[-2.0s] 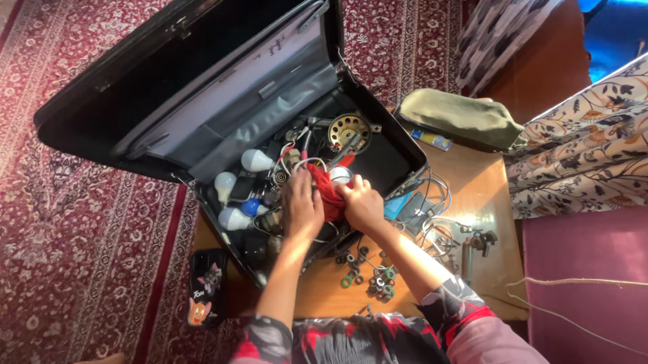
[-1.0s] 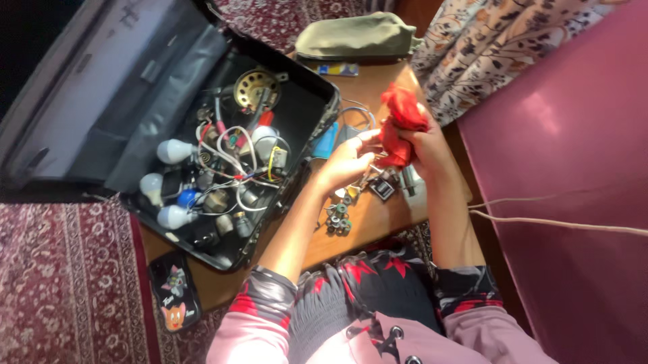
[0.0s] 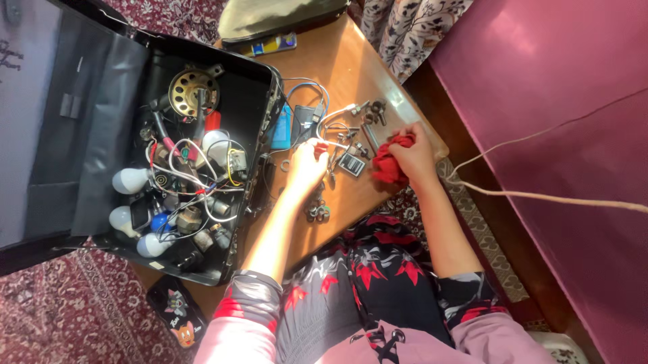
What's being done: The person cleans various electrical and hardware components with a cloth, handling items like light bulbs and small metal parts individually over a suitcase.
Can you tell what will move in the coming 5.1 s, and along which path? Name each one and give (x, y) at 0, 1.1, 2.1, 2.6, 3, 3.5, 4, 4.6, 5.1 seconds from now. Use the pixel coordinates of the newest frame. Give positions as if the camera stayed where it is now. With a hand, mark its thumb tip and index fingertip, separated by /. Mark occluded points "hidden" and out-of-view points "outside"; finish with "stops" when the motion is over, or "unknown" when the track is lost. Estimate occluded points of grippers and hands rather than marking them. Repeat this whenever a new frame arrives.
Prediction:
red cloth: (391, 162) (338, 166) (322, 158) (321, 150) (310, 107) (150, 177) (131, 169) (159, 195) (177, 175)
small flat blue box: (281, 127) (281, 127) (296, 127) (294, 121) (240, 138) (208, 162) (178, 184) (191, 158) (193, 183)
left hand: (325, 152)/(326, 147) (316, 145)/(301, 125) (303, 142)/(285, 121) (299, 125)/(287, 118) (244, 135)/(234, 129) (167, 170)/(171, 150) (165, 182)/(176, 164) (176, 166)/(185, 150) (181, 173)/(197, 153)
right hand: (391, 144)/(397, 133) (326, 153)/(328, 143) (310, 141)/(309, 131) (313, 127)/(316, 127) (320, 92)/(323, 90) (170, 223)/(138, 213) (166, 189)/(136, 175) (195, 218)/(157, 214) (210, 194)/(169, 188)

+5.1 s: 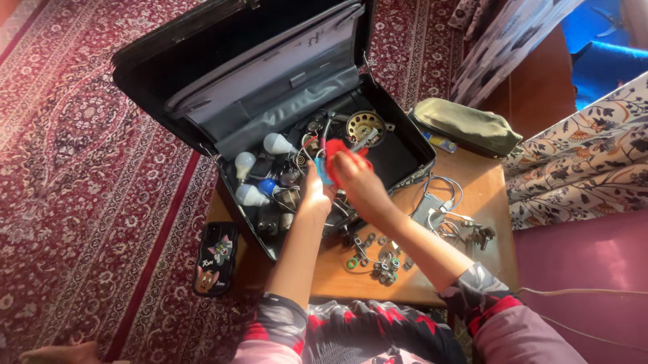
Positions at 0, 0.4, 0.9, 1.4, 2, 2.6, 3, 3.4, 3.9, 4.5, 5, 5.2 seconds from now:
red cloth: (342, 157) (339, 158) (343, 159) (351, 195) (350, 171) (360, 157) (351, 157) (373, 121) (351, 150) (348, 143) (337, 155) (330, 154)
small flat blue box: (323, 170) (319, 173) (322, 173) (350, 157) (348, 158) (330, 176) (338, 146) (339, 169) (335, 176) (334, 175) (324, 176) (344, 145)
left hand: (310, 157)/(331, 154) (305, 165)/(321, 158) (306, 164)/(324, 161) (341, 166)/(342, 160) (329, 174)/(343, 173) (321, 168)/(338, 162) (317, 162)/(332, 158) (315, 166)/(333, 166) (327, 157)/(341, 156) (321, 163)/(335, 160) (312, 161)/(327, 160) (312, 158)/(329, 155)
right hand: (347, 185)/(331, 160) (350, 186)/(332, 160) (349, 182)/(338, 157) (348, 173)/(344, 181) (354, 214)/(340, 182) (350, 190)/(342, 174) (343, 194)/(327, 175) (365, 133)/(377, 119) (344, 165)/(346, 140) (347, 156)/(346, 133) (338, 172)/(331, 152) (328, 177)/(323, 160)

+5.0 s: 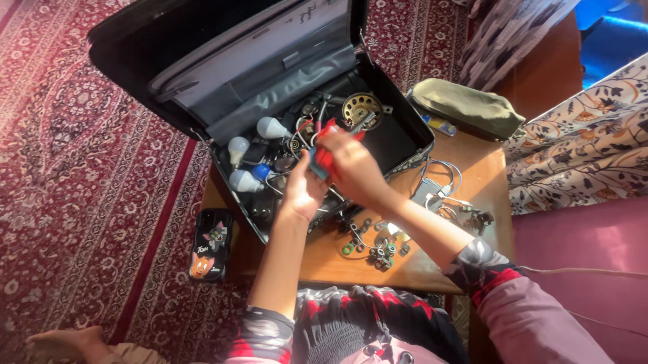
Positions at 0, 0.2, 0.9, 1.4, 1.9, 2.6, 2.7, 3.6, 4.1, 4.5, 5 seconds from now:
red cloth: (329, 145) (322, 143) (350, 170) (361, 176) (360, 182) (346, 187) (359, 177) (349, 184) (364, 164) (335, 148) (348, 127)
small flat blue box: (318, 166) (338, 134) (335, 151) (346, 151) (350, 155) (330, 144) (325, 150) (338, 159) (317, 149) (319, 166) (317, 157)
left hand: (305, 151)/(321, 149) (305, 148)/(323, 144) (322, 153)/(326, 147) (330, 164)/(334, 159) (332, 155)/(335, 152) (317, 143)/(309, 129) (315, 140)/(313, 128) (338, 143)/(336, 136) (277, 131)/(325, 123) (308, 145)/(333, 139) (300, 142)/(324, 131)
right hand: (331, 162)/(323, 141) (321, 168)/(315, 149) (346, 152)/(343, 148) (358, 154)/(357, 148) (365, 157)/(357, 153) (346, 175)/(343, 164) (361, 160)/(354, 153) (351, 161)/(345, 159) (387, 136)/(362, 144) (335, 157)/(332, 139) (334, 151)/(328, 136)

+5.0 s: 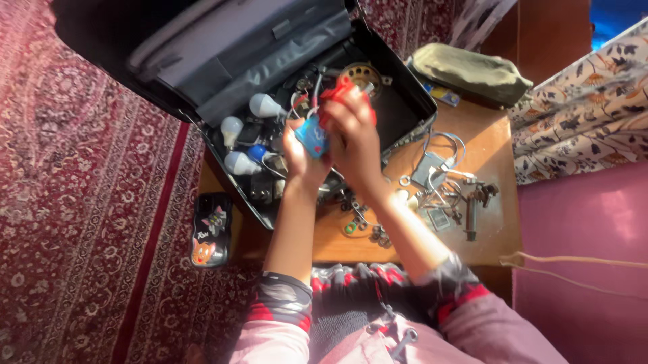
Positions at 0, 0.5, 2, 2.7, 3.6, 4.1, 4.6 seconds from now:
red cloth: (345, 102) (301, 120) (313, 117) (327, 130) (327, 128) (335, 112) (367, 110)
small flat blue box: (314, 135) (325, 110) (322, 102) (324, 108) (311, 143) (313, 138) (327, 143)
left hand: (295, 120)/(320, 108) (280, 114)/(311, 102) (286, 117)/(315, 104) (292, 118)/(315, 111) (293, 116)/(328, 107) (303, 118)/(334, 113) (312, 133)/(337, 122)
right hand: (330, 128)/(324, 112) (291, 155)/(284, 135) (306, 153)/(298, 131) (313, 153)/(302, 134) (333, 140)/(325, 124) (327, 144)/(325, 118) (367, 104)/(372, 84)

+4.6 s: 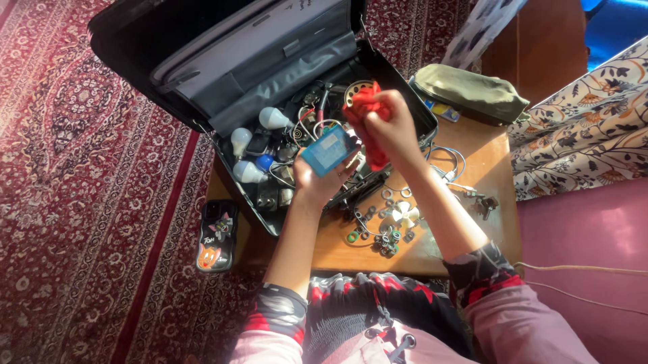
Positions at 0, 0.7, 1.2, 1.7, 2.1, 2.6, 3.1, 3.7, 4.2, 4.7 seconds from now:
red cloth: (369, 119) (328, 139) (312, 138) (312, 158) (311, 149) (305, 128) (304, 131) (307, 114) (279, 127) (305, 117)
small flat blue box: (330, 151) (316, 165) (319, 149) (323, 134) (309, 124) (317, 108) (309, 125) (301, 144) (308, 115) (293, 145)
left hand: (315, 141)/(340, 131) (314, 133)/(334, 128) (294, 128)/(319, 119) (309, 144)/(325, 137) (281, 125)/(320, 119) (286, 125)/(320, 115) (282, 130)/(319, 122) (280, 130)/(305, 122) (266, 129)/(291, 118) (271, 132)/(305, 125)
right hand: (369, 113)/(374, 95) (334, 163)/(329, 155) (315, 164)/(321, 128) (314, 181)/(300, 158) (311, 171)/(297, 148) (310, 168)/(292, 141) (310, 160)/(296, 137) (301, 132)/(295, 111) (293, 162)/(282, 145) (310, 150)/(297, 133)

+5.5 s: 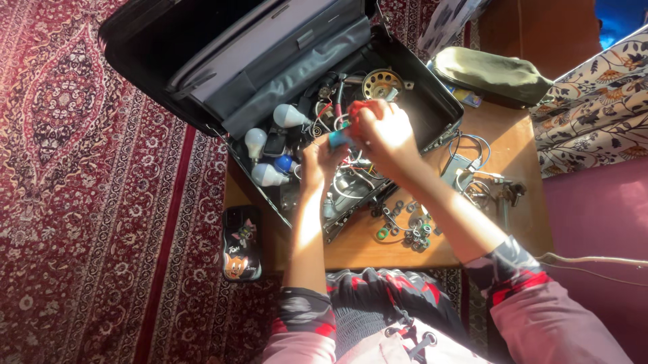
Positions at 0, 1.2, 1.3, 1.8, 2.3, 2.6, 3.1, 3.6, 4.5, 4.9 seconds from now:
red cloth: (362, 115) (374, 111) (370, 116) (355, 146) (368, 130) (367, 119) (346, 121) (365, 122) (396, 176) (451, 186)
small flat blue box: (339, 136) (348, 124) (344, 120) (345, 110) (344, 127) (342, 128) (317, 118) (338, 141) (268, 132) (268, 132)
left hand: (346, 146)/(345, 134) (342, 135)/(344, 131) (339, 133)/(340, 127) (337, 129)/(338, 125) (345, 135)/(348, 127) (344, 138)/(345, 133) (325, 135)/(329, 128) (322, 143)/(333, 143) (376, 161)/(376, 159) (439, 193)/(441, 177)
right hand: (344, 136)/(356, 120) (374, 113)/(367, 92) (370, 117)/(369, 99) (355, 127)/(349, 129) (362, 127)/(367, 118) (365, 133)/(368, 115) (353, 159)/(344, 144) (359, 146)/(351, 132) (414, 156)/(400, 153) (448, 186)/(450, 170)

